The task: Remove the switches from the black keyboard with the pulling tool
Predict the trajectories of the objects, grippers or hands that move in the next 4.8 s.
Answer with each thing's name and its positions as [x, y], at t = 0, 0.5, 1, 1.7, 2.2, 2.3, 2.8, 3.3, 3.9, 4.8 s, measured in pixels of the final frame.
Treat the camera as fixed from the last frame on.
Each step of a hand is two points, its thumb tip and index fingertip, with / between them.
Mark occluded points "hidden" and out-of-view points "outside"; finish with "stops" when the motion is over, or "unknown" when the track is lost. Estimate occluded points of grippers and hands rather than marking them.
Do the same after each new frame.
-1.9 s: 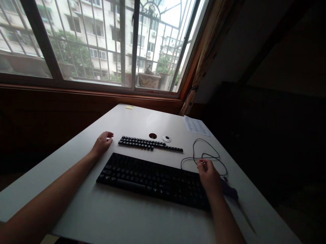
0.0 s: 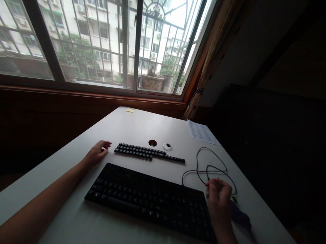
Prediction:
black-handled wire keycap puller: [217, 184] [212, 185] [187, 187] [158, 182] [161, 183] [162, 183] [161, 184] [161, 183] [165, 181] [168, 180]
left hand: [108, 150]/[111, 145] [110, 151]/[114, 149] [111, 153]/[116, 151] [113, 155]/[117, 155] [112, 156]/[117, 156] [112, 156]/[117, 156] [113, 156]/[117, 157] [113, 156]/[117, 157] [113, 157]/[118, 157] [149, 176]/[152, 173]
right hand: [213, 180]/[214, 182] [217, 183]/[211, 180] [187, 183]/[184, 181] [154, 182]/[156, 186] [156, 183]/[156, 190] [156, 183]/[157, 190] [156, 184]/[156, 189] [155, 183]/[159, 192] [158, 181]/[162, 192] [159, 180]/[160, 187]

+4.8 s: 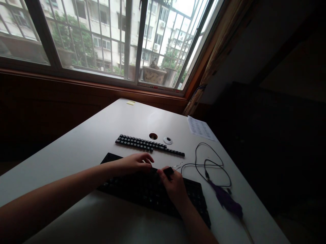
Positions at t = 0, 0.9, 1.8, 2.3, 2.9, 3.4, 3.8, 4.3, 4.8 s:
black-handled wire keycap puller: [169, 171] [169, 173] [170, 175] [170, 173] [170, 173] [171, 173] [172, 173] [179, 169] [173, 173]
left hand: [151, 167]/[153, 164] [154, 175]/[159, 164] [154, 172]/[158, 160] [154, 171]/[157, 159] [155, 173]/[157, 160] [155, 172]/[157, 159] [154, 171]/[156, 158] [154, 165]/[154, 154] [154, 166]/[155, 154]
right hand: [160, 171]/[161, 178] [160, 173]/[159, 178] [160, 174]/[157, 173] [159, 173]/[158, 171] [159, 172]/[158, 172] [160, 173]/[158, 168] [161, 172]/[159, 169] [171, 167]/[166, 167] unknown

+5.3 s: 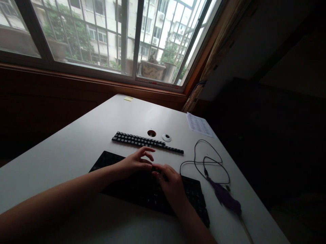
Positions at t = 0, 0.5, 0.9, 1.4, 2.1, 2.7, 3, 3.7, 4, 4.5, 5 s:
black-handled wire keycap puller: [165, 176] [175, 164] [162, 148] [157, 149] [159, 154] [160, 151] [163, 151] [161, 152] [168, 144] [185, 161] [174, 169]
black keycap: [153, 167] [164, 159] [158, 150] [154, 149] stops
left hand: [152, 168]/[154, 152] [153, 168]/[154, 167] [145, 179]/[156, 177] [144, 180]/[156, 178] [143, 180]/[155, 180] [143, 180]/[155, 180] [144, 180]/[155, 180] [143, 180]/[155, 180] [144, 180]/[155, 180] [146, 179]/[155, 179] [145, 174]/[153, 172]
right hand: [156, 173]/[153, 167] [165, 163]/[164, 159] [158, 152]/[158, 150] [155, 151]/[154, 147] [160, 156]/[154, 149] [160, 153]/[154, 146] [160, 151]/[155, 144] [158, 152]/[154, 146] [165, 146]/[163, 143] [186, 157]/[181, 159] [172, 170]/[169, 169]

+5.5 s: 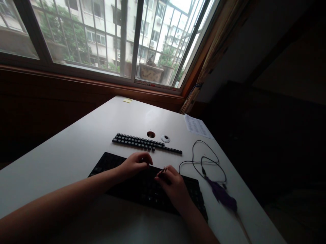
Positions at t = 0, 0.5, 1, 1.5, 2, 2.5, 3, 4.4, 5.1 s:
black-handled wire keycap puller: [163, 174] [165, 175] [163, 175] [166, 176] [173, 170] [171, 174] [171, 178] [180, 172] [166, 180]
left hand: [145, 167]/[151, 166] [145, 171]/[152, 171] [146, 171]/[153, 172] [146, 172]/[153, 172] [151, 170]/[155, 170] [157, 177]/[159, 171] [156, 178]/[160, 171] [155, 171]/[156, 165] [156, 176]/[153, 173]
right hand: [158, 177]/[158, 178] [160, 177]/[160, 179] [157, 177]/[158, 180] [159, 178]/[159, 180] [164, 173]/[164, 176] [162, 177]/[162, 174] [161, 179]/[161, 177] [174, 172]/[171, 173] [158, 181]/[158, 176]

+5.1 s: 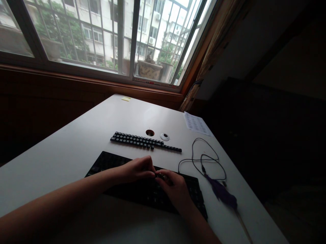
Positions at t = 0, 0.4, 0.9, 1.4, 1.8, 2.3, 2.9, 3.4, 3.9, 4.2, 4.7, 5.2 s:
black-handled wire keycap puller: [166, 179] [180, 162] [164, 148] [165, 148] [162, 153] [163, 152] [161, 153] [160, 153] [161, 153] [160, 153] [166, 149] [182, 164]
black keycap: [156, 174] [168, 161] [157, 150] [157, 150] [156, 150] [155, 149] [155, 148] hidden hidden hidden [155, 148] [155, 148]
left hand: [155, 175]/[151, 171] [155, 175]/[156, 175] [152, 180]/[154, 180] stops
right hand: [157, 179]/[157, 175] [169, 163]/[169, 161] [159, 151]/[158, 149] [161, 149]/[159, 147] [163, 155]/[157, 149] [162, 154]/[156, 148] [163, 155]/[155, 148] [161, 155]/[154, 147] [161, 155]/[154, 146] [161, 154]/[154, 147] [165, 149]/[160, 142] [183, 160]/[178, 162]

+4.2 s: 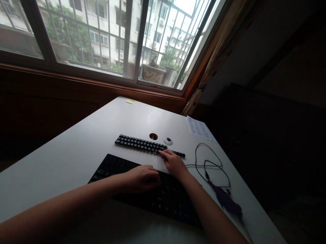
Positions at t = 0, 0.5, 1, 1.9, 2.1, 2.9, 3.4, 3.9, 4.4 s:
black-handled wire keycap puller: [164, 157] [171, 154] [187, 170] [182, 183] [181, 184] [171, 185] [176, 184] [181, 182] [177, 184]
black keycap: hidden hidden hidden hidden hidden hidden hidden [167, 185] [161, 182]
left hand: [157, 185]/[158, 186] [157, 185]/[159, 186] [158, 185]/[159, 186] [158, 185]/[159, 186] [158, 185]/[159, 186] [159, 185]/[159, 186] [158, 185]/[159, 187] [158, 185]/[160, 185] [159, 189]/[162, 180]
right hand: [165, 159]/[158, 151] [169, 154]/[164, 147] [188, 166]/[183, 168] [175, 179]/[174, 182] [174, 179]/[174, 184] [166, 181]/[167, 187] [169, 179]/[169, 187] [172, 177]/[175, 187] [169, 179]/[167, 182]

